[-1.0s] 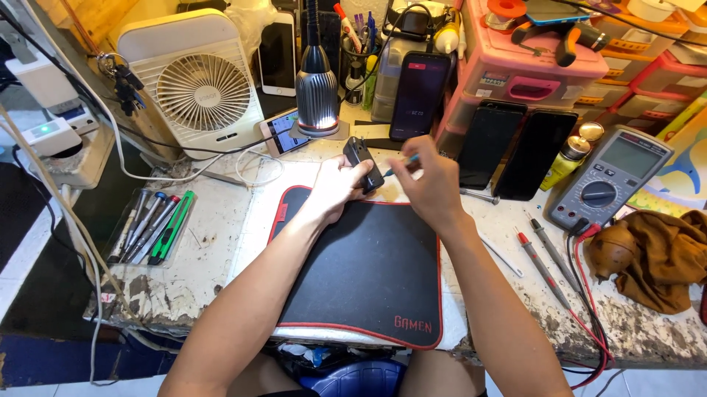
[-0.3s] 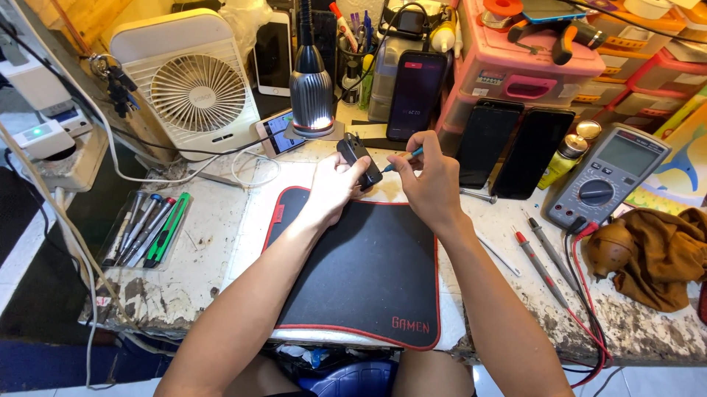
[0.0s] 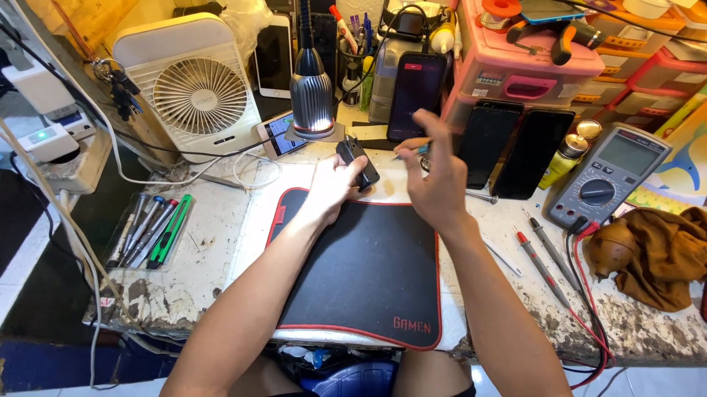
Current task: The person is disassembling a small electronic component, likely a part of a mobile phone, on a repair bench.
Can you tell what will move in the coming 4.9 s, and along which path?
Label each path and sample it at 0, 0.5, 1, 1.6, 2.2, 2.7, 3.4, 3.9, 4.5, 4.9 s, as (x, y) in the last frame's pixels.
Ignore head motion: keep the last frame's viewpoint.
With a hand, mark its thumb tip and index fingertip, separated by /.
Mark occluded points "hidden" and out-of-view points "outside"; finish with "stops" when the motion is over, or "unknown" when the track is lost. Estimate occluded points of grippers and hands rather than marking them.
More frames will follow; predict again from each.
small black electronic device: (358, 162) (363, 153) (382, 140) (377, 154) (378, 154) (370, 166) (377, 158) (381, 159) (372, 157) (370, 161)
blue precision screwdriver: (411, 152) (397, 173) (420, 158) (411, 184) hidden hidden (403, 173) (405, 188) (398, 176) (387, 177)
left hand: (369, 153)/(361, 167) (360, 145)/(352, 168) (360, 144)/(340, 167) (357, 137)/(365, 148) (359, 141)/(371, 142) (378, 175)/(374, 148) (365, 169)/(375, 143) (364, 168)/(377, 147) (345, 162)/(368, 139) (347, 167)/(369, 151)
right hand: (403, 147)/(418, 115) (368, 180)/(376, 151) (405, 154)/(401, 135) (399, 158)/(388, 144) (389, 159)/(384, 140) (382, 170)/(375, 156) (387, 172)/(384, 141) (389, 167)/(381, 152) (388, 163)/(380, 156) (383, 174)/(379, 170)

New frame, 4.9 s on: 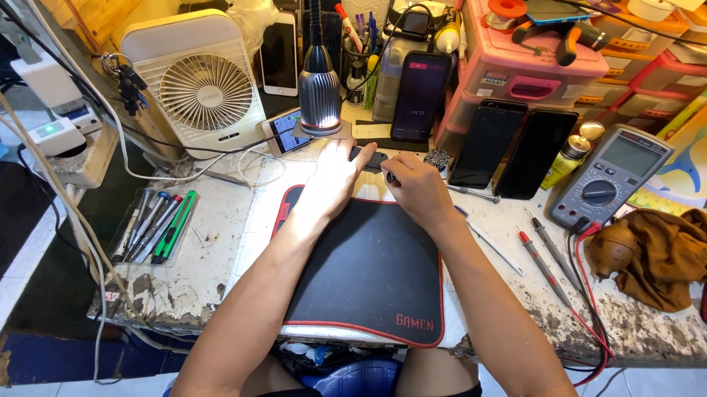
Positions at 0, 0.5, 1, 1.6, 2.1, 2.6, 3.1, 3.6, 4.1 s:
small black electronic device: (374, 160) (373, 163) (373, 165) (370, 167) (373, 170) stops
left hand: (352, 165)/(373, 150) (352, 167)/(371, 153) (355, 170)/(372, 155) (358, 180)/(363, 155) (360, 173)/(371, 162) (356, 175)/(369, 165) (356, 176)/(368, 166) stops
right hand: (387, 173)/(383, 169) (387, 165)/(383, 163) (388, 171)/(381, 166) (387, 175)/(378, 166) (391, 176)/(386, 174) (386, 177)/(383, 175) (387, 178)/(382, 177) (388, 177)/(388, 180) (399, 189)/(387, 187)

